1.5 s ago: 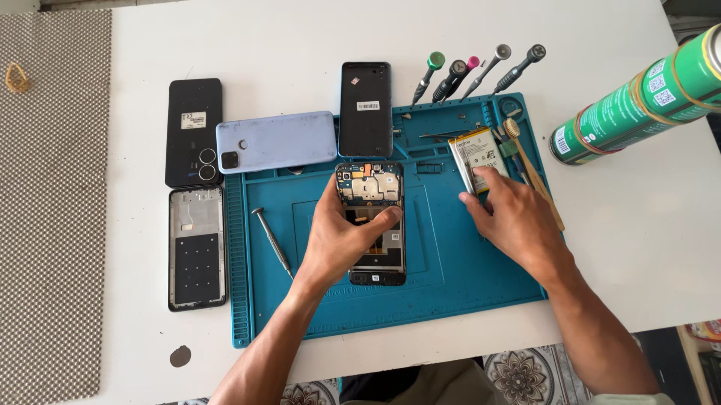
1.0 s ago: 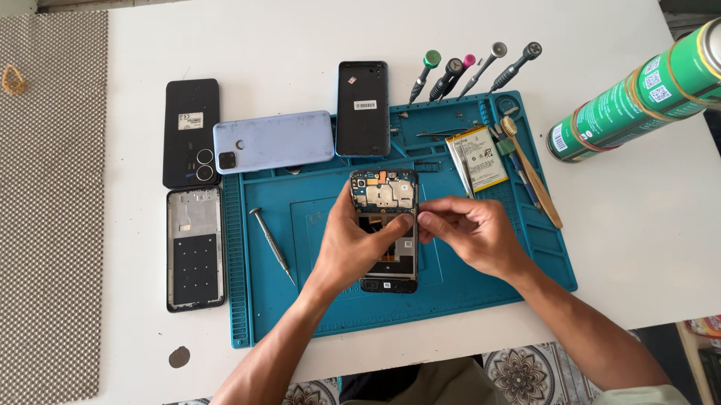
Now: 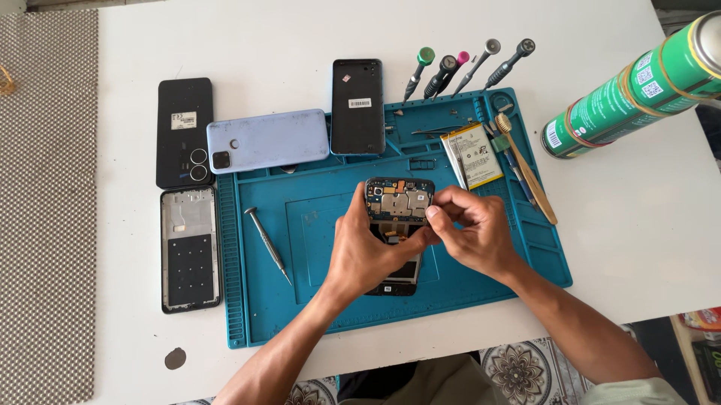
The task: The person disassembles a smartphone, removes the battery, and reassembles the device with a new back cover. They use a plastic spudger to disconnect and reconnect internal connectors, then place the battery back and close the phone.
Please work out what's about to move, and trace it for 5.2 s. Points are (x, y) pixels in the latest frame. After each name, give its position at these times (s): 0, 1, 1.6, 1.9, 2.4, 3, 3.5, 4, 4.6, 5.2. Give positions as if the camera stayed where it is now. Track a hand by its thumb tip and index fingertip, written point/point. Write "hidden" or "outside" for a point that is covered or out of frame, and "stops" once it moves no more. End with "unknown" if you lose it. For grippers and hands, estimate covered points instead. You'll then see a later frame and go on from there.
opened smartphone with exposed circuit board: (397, 235) (403, 236) (406, 238) (405, 241) (396, 239) (398, 239) (399, 240) (391, 235) (411, 229) (410, 226)
left hand: (429, 236)/(394, 200) (435, 238)/(400, 205) (435, 239)/(400, 206) (434, 229)/(403, 208) (423, 220)/(398, 201) (428, 224)/(399, 205) (428, 228)/(400, 209) (411, 210)/(391, 198) (404, 234)/(404, 189) (399, 211)/(403, 192)
right hand: (429, 211)/(432, 220) (434, 208)/(445, 226) (442, 206)/(445, 224) (441, 208)/(443, 223) (438, 210)/(438, 226) (436, 211)/(440, 226) (442, 211)/(440, 229) (418, 234)/(421, 216) (441, 203)/(433, 197) (443, 208)/(438, 197)

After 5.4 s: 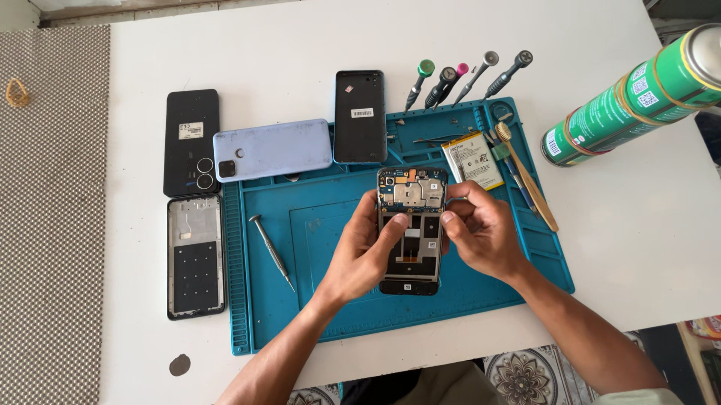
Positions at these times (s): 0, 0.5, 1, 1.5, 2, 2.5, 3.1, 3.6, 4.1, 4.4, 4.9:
left hand: (401, 218)/(404, 199) (393, 212)/(399, 201) (391, 216)/(390, 213) (387, 216)/(393, 213) (390, 213)/(389, 211) (390, 212)/(395, 201) (403, 219)/(396, 209) (404, 218)/(392, 210) (402, 209)/(404, 204) (401, 210)/(397, 211) (398, 218)/(406, 205)
right hand: (443, 215)/(438, 204) (439, 220)/(438, 210) (434, 225)/(437, 215) (434, 228)/(433, 215) (433, 226)/(433, 213) (437, 223)/(430, 208) (427, 227)/(428, 212) (428, 228)/(428, 210) (434, 215)/(429, 206) (431, 214)/(423, 209) (441, 202)/(433, 205)

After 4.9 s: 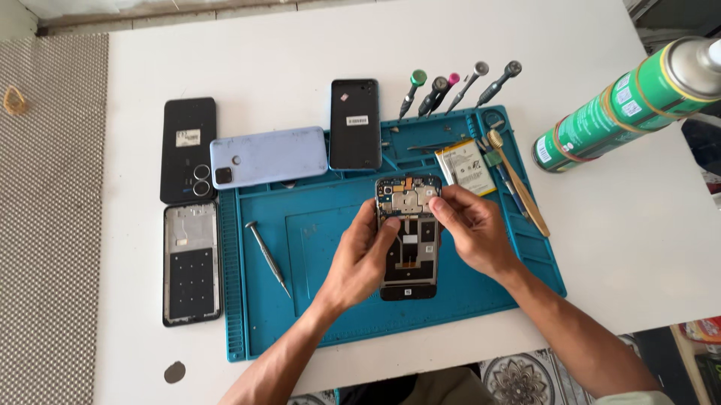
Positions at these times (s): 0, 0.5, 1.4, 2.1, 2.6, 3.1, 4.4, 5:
opened smartphone with exposed circuit board: (408, 236) (400, 238) (408, 234) (403, 237) (404, 235) (407, 234) (415, 214) (415, 214)
left hand: (393, 222)/(401, 209) (392, 218)/(387, 217) (398, 228)/(397, 201) (393, 222)/(390, 217) (392, 216)/(397, 210) (396, 214)/(401, 202) (408, 231)/(399, 193) (409, 228)/(399, 194)
right hand: (435, 207)/(427, 210) (422, 229)/(420, 220) (415, 226)/(419, 205) (411, 230)/(413, 216) (414, 227)/(413, 214) (418, 225)/(416, 209) (424, 216)/(428, 182) (425, 213)/(427, 182)

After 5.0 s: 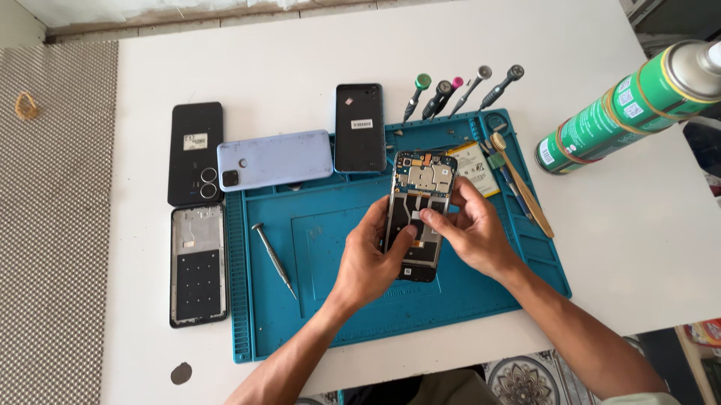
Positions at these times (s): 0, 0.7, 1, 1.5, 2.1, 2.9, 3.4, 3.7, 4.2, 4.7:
opened smartphone with exposed circuit board: (418, 217) (406, 212) (411, 218) (418, 228) (407, 233) (404, 238) (401, 239) (400, 240) (408, 236) (419, 221)
left hand: (411, 231)/(402, 197) (403, 223)/(392, 193) (405, 227)/(395, 198) (408, 236)/(403, 206) (403, 216)/(399, 220) (413, 218)/(395, 236) (414, 219)/(395, 237) (415, 218)/(394, 236) (407, 221)/(391, 204) (415, 236)/(403, 195)
right hand: (428, 216)/(429, 185) (426, 220)/(426, 189) (439, 206)/(430, 196) (446, 206)/(443, 204) (436, 217)/(433, 209) (431, 230)/(434, 225) (432, 225)/(426, 213) (446, 214)/(426, 207) (442, 213)/(431, 202) (456, 192)/(449, 178)

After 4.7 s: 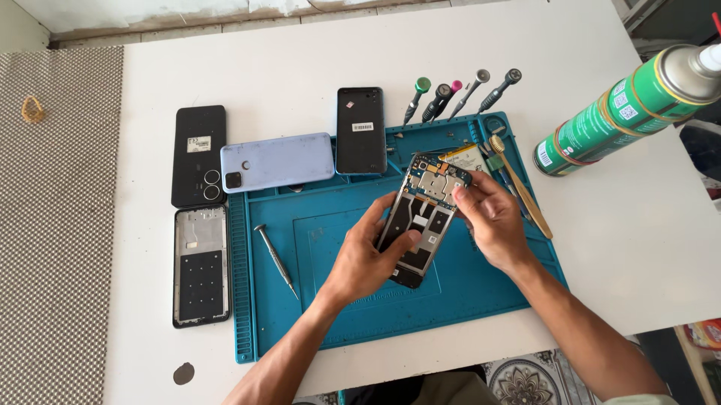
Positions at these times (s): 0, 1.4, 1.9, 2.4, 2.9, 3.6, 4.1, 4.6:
opened smartphone with exposed circuit board: (420, 220) (428, 234) (428, 239) (401, 216) (372, 195) (383, 199) (385, 225) (380, 234)
left hand: (417, 235)/(404, 195) (421, 246)/(413, 203) (417, 256)/(412, 210) (398, 228)/(384, 190) (374, 204)/(357, 177) (385, 202)/(370, 183) (376, 197)/(385, 196) (375, 206)/(386, 204)
right hand: (457, 192)/(450, 178) (444, 214)/(439, 191) (439, 222)/(439, 205) (453, 197)/(463, 168) (464, 177)/(474, 168) (464, 180)/(470, 167) (460, 185)/(461, 173) (455, 192)/(459, 179)

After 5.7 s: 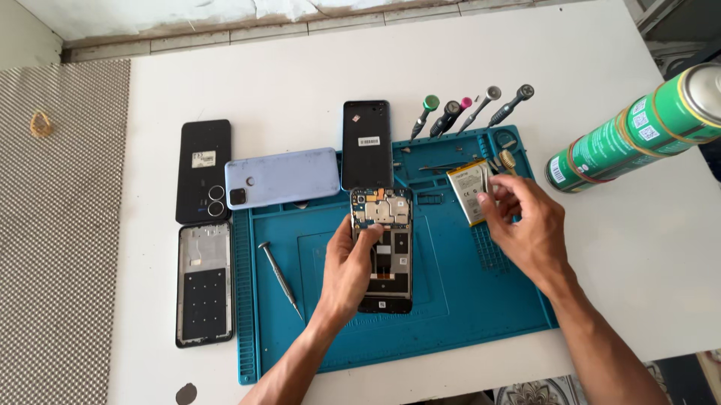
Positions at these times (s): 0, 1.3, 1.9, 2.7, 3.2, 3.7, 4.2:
opened smartphone with exposed circuit board: (382, 250) (381, 248) (379, 245) (376, 245) (378, 242) (384, 234) (389, 231)
white phone battery with yellow edges: (477, 191) (477, 191) (475, 191) (480, 195) (485, 194) (443, 221) (420, 242)
silver metal tweezers: (488, 186) hidden hidden hidden hidden (514, 194) (514, 194)
left hand: (376, 226)/(384, 224) (373, 226)/(383, 223) (373, 225)/(381, 224) (370, 222)/(378, 220) (367, 222)/(376, 215) (386, 238)/(377, 212) (383, 235)/(379, 205)
right hand: (480, 196)/(493, 180) (472, 198)/(499, 171) (475, 168)/(483, 174) (464, 211)/(507, 166) (479, 194)/(488, 187) (456, 227)/(447, 204) (437, 245)/(433, 221)

